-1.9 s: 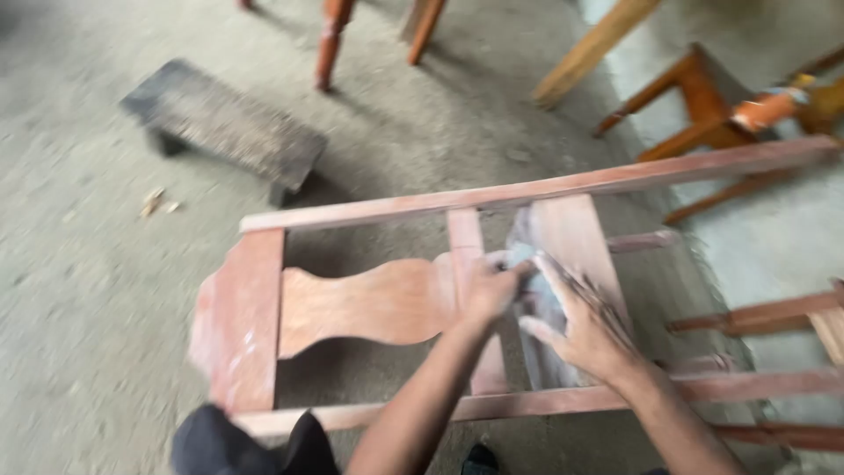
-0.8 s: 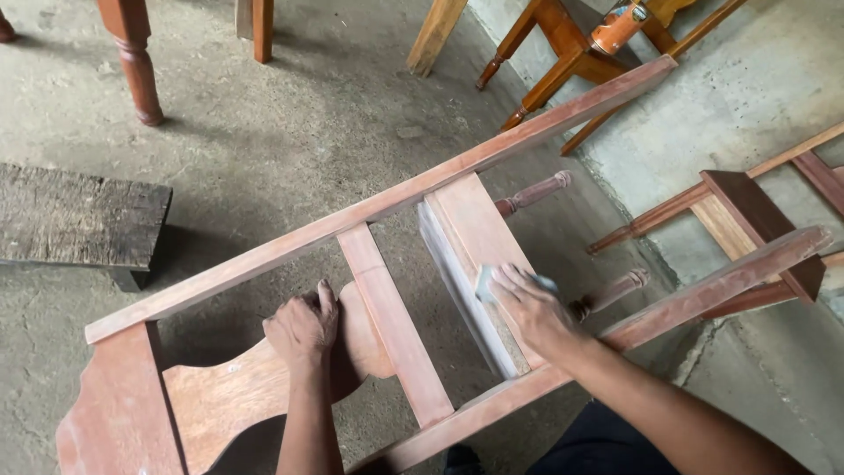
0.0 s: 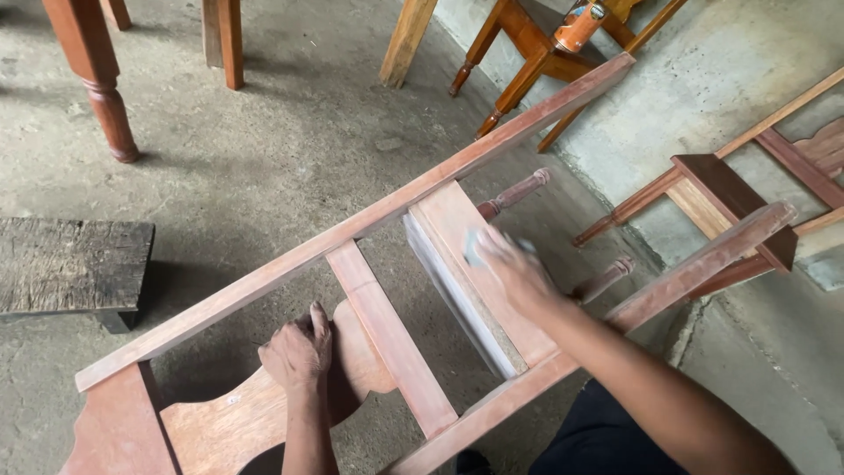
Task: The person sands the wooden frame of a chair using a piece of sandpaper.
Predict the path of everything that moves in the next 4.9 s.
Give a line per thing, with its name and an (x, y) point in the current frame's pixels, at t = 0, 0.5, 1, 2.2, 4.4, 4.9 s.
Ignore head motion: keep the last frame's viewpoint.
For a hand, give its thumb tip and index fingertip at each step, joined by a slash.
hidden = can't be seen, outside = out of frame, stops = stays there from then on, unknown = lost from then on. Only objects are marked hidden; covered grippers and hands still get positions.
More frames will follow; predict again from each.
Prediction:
folded blue-grey sandpaper: (494, 247) (438, 276) (419, 200) (558, 106) (613, 59) (606, 71)
left hand: (317, 305)/(314, 320) (317, 304)/(313, 321) (321, 302)/(309, 320) (303, 318)/(293, 327) unknown
right hand: (512, 261)/(475, 243) (450, 273)/(428, 287) (424, 191)/(405, 186) (549, 117)/(544, 107) (614, 80)/(606, 68) (615, 81)/(606, 62)

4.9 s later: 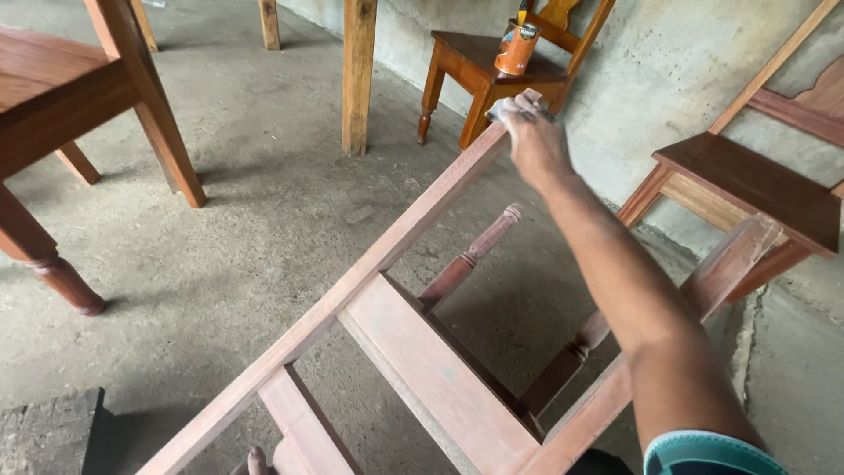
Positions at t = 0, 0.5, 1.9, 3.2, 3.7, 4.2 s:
folded blue-grey sandpaper: (512, 111) (521, 86) (346, 289) (249, 376) (242, 381) (236, 393)
right hand: (525, 118)/(509, 103) (520, 106)/(512, 94) (337, 301)/(328, 310) (250, 395)/(235, 399) (236, 393)/(228, 401) (238, 402)/(217, 407)

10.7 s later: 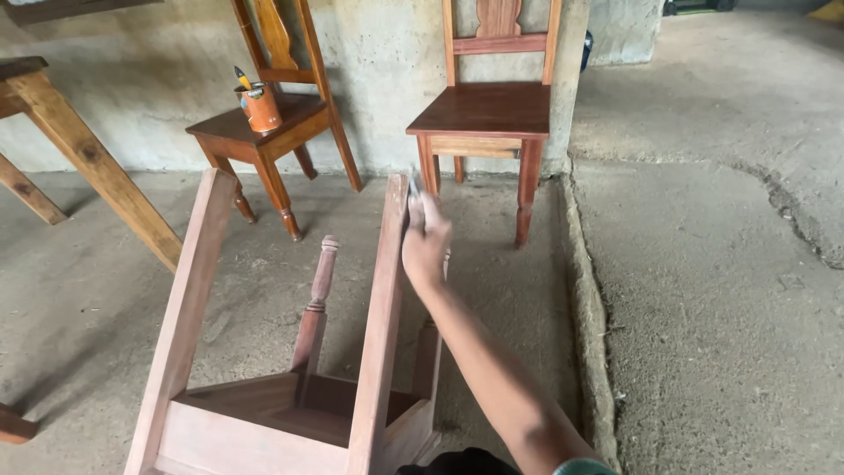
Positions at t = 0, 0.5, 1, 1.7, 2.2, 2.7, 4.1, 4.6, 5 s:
folded blue-grey sandpaper: (414, 186) (423, 183) (386, 296) (338, 456) outside outside outside outside outside
right hand: (411, 206)/(403, 201) (423, 195)/(414, 204) (412, 304)/(386, 309) (353, 474)/outside outside outside outside outside outside

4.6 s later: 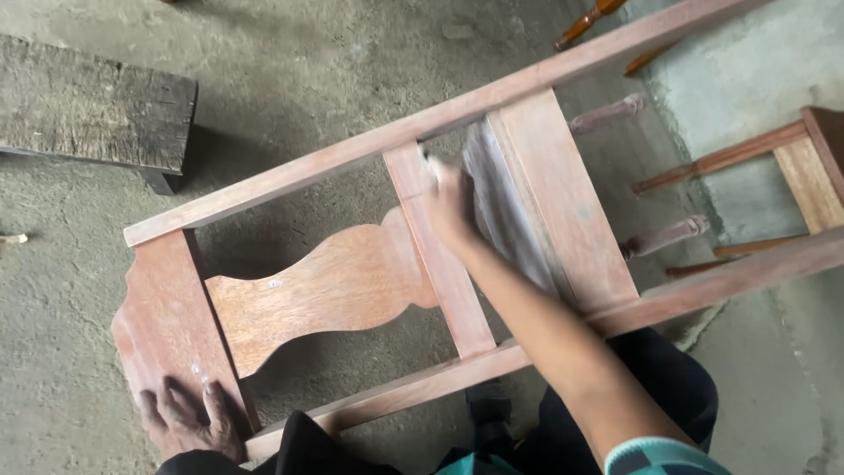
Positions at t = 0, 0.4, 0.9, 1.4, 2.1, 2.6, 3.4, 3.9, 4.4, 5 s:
folded blue-grey sandpaper: (429, 157) (486, 298) (464, 228) (453, 331) (480, 348) (490, 345) (499, 359) (496, 364) (488, 363) (499, 365)
left hand: (215, 386)/(157, 385) (219, 388)/(160, 385) (211, 393)/(158, 395) (210, 392)/(164, 394) (215, 393)/(166, 391) (218, 388)/(170, 387) (202, 412)/(171, 410) (202, 407)/(157, 417) (209, 403)/(209, 427) (196, 404)/(196, 433)
right hand: (437, 183)/(427, 167) (485, 279)/(478, 279) (470, 203)/(463, 202) (465, 356)/(438, 356) (492, 353)/(464, 356) (503, 347)/(472, 357) (502, 400)/(474, 402) (499, 401)/(471, 407) (490, 406)/(468, 407) (508, 406)/(491, 407)

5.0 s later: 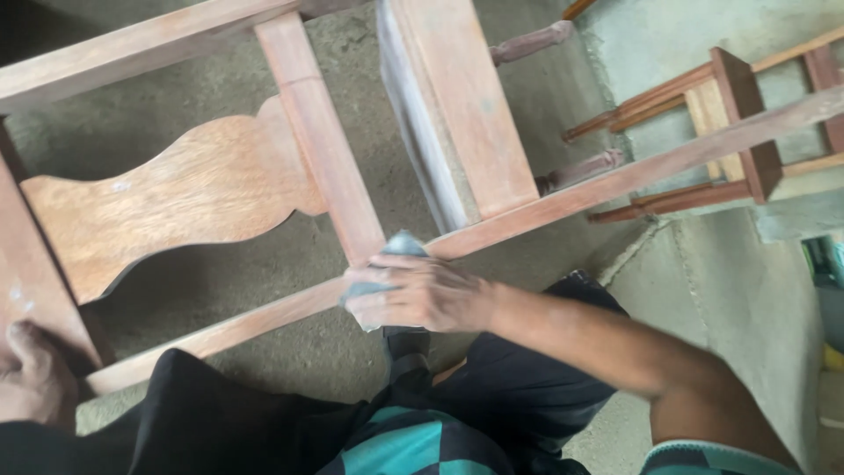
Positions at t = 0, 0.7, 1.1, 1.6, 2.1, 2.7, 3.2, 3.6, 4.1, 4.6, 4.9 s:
folded blue-grey sandpaper: (386, 270) (593, 182) (272, 320) (157, 355) (74, 380) (35, 349) (85, 346) (74, 348) (52, 342) outside (16, 321)
right hand: (395, 313)/(375, 313) (567, 206)/(557, 195) (262, 358)/(232, 345) (144, 401)/(110, 392) (53, 437)/(36, 421) (32, 415)/outside (42, 393)/(19, 397) (31, 403)/(18, 396) (26, 408)/outside outside (2, 371)/outside

